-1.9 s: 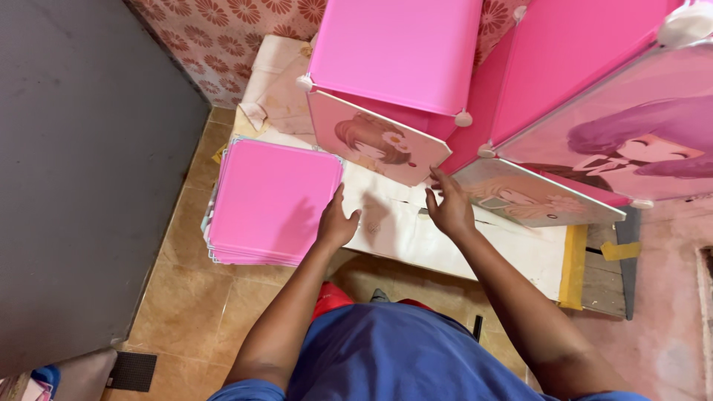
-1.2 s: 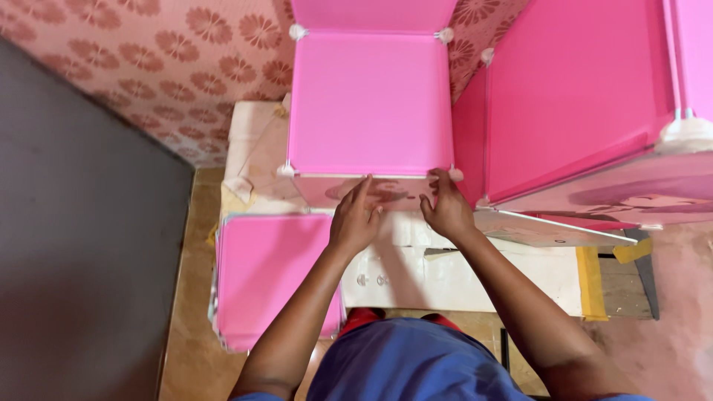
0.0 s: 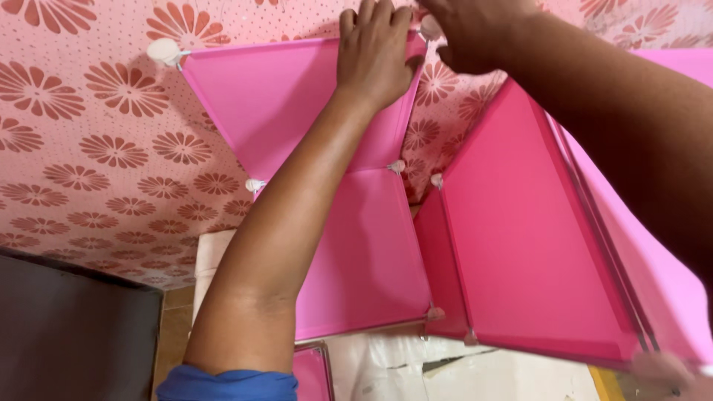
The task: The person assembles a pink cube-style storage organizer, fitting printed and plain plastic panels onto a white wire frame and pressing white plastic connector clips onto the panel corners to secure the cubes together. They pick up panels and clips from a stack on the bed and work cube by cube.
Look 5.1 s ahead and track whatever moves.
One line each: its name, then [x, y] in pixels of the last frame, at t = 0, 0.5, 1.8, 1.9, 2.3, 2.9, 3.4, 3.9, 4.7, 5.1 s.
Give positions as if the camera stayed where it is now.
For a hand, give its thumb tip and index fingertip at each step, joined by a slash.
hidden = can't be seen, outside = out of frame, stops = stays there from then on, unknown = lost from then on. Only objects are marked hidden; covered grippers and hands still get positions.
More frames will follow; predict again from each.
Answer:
white round connector clip: [430, 27] [420, 38] [439, 17] [435, 20] outside [457, 150] [452, 343] outside outside outside
left hand: [417, 59]/[404, 24] [419, 49]/[405, 25] [417, 44]/[397, 42] [418, 50]/[399, 41] [400, 74]/[392, 12] [434, 190]/[428, 148] [432, 318]/[420, 293] outside outside outside

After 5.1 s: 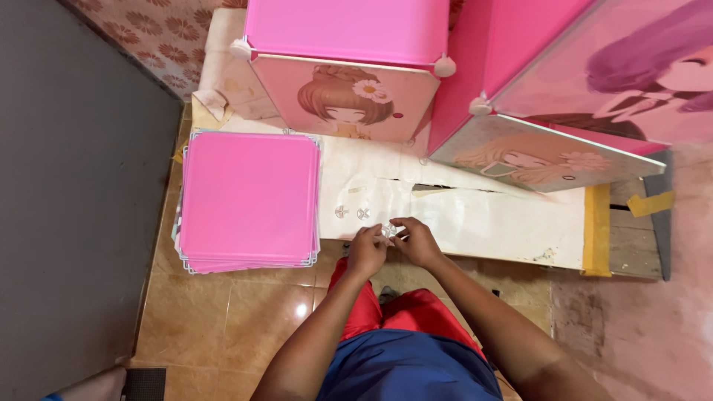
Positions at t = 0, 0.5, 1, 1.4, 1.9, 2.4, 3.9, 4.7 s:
white round connector clip: [389, 231] [376, 232] [373, 215] stops
left hand: [388, 238]/[384, 219] [382, 239]/[377, 219] [378, 231]/[370, 210] [384, 214]/[374, 186] [380, 149]/[364, 108] outside outside outside
right hand: [390, 237]/[389, 219] [378, 239]/[377, 218] [385, 228]/[383, 203] [394, 210]/[393, 183] [416, 118]/[413, 75] outside outside outside

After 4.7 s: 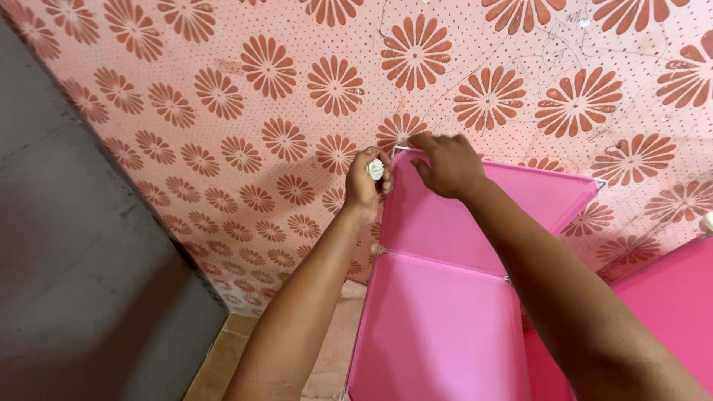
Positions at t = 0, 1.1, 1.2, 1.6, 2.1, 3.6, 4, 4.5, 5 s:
plain pink square panel: [474, 212] [471, 301] [471, 301] [471, 301] [471, 301] [471, 301] [471, 301] [473, 209] [455, 209]
white round connector clip: [375, 169] outside outside outside outside outside hidden hidden hidden
left hand: [373, 151]/[385, 163] outside outside outside outside [487, 373]/[488, 360] [496, 302]/[499, 296] [529, 282]/[532, 268] [518, 286]/[521, 274]
right hand: [412, 160]/[411, 140] outside outside outside outside [510, 346]/[530, 322] [490, 315]/[524, 293] [495, 302]/[522, 288] [493, 297]/[520, 281]

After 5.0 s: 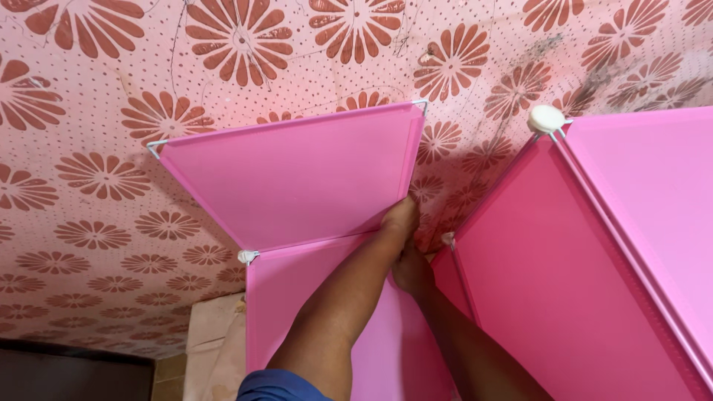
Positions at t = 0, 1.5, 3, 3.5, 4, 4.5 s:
plain pink square panel: [306, 178] [325, 165] [338, 156] [331, 133] [404, 167] [391, 225]
left hand: [408, 224]/[408, 209] [279, 248]/[235, 237] [256, 240]/[253, 237] [261, 242]/[245, 227] [286, 257]/[278, 243] [305, 332]/[306, 322]
right hand: [388, 246]/[408, 218] [301, 264]/[284, 247] [247, 246]/[259, 233] [260, 253]/[259, 232] [277, 262]/[286, 251] [237, 344]/[231, 332]

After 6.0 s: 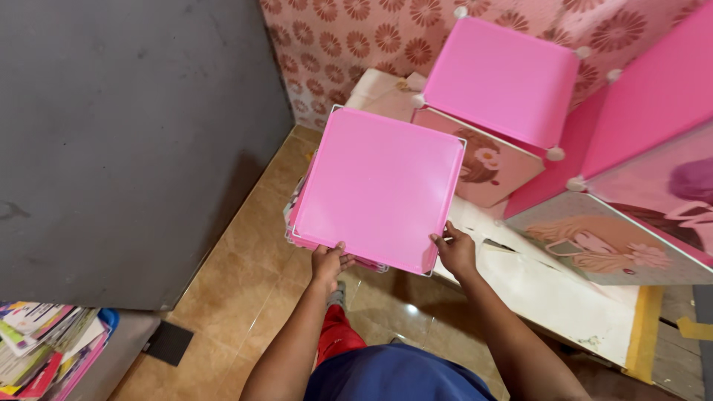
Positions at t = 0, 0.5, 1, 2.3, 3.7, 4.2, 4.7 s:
plain pink square panel: [379, 189] [353, 207] [353, 204] [346, 198] stops
door panel printed with brown-haired girl: [488, 163] [488, 163] [488, 163] [488, 163] [488, 163] [488, 163] [471, 149]
left hand: [345, 236]/[345, 236] [324, 240]/[323, 242] [325, 238]/[325, 244] [442, 236]/[436, 219] [501, 199]/[504, 181] [496, 190]/[495, 173] [504, 177]/[506, 155]
right hand: [428, 232]/[444, 217] [391, 234]/[401, 229] [392, 236]/[403, 220] [498, 250]/[502, 232] outside [693, 259]/[675, 199] [535, 160]/[561, 132]

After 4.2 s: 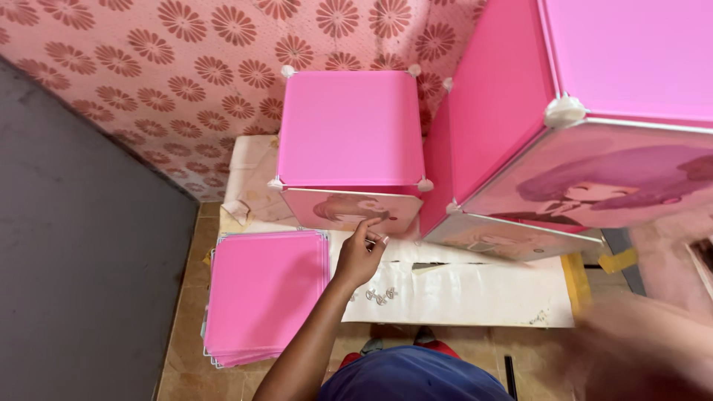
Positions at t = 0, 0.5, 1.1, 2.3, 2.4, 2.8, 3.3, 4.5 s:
door panel printed with brown-haired girl: [351, 209] [346, 210] [339, 201] [343, 169] stops
white round connector clip: [424, 185] [421, 185] [424, 187] [423, 191] [423, 191] [420, 189] [408, 201] [409, 202]
left hand: [386, 240]/[380, 221] [391, 219]/[384, 197] [417, 216]/[427, 171] [416, 203]/[425, 174] [418, 202]/[425, 174] [415, 201]/[421, 174] [400, 210]/[408, 185] [404, 213]/[413, 186]
right hand: [524, 377]/[480, 325] [411, 193]/[421, 158] [416, 183]/[424, 198] [415, 186]/[425, 202] [415, 187]/[425, 201] [413, 187]/[420, 197] [398, 196]/[407, 210] [403, 200]/[407, 216]

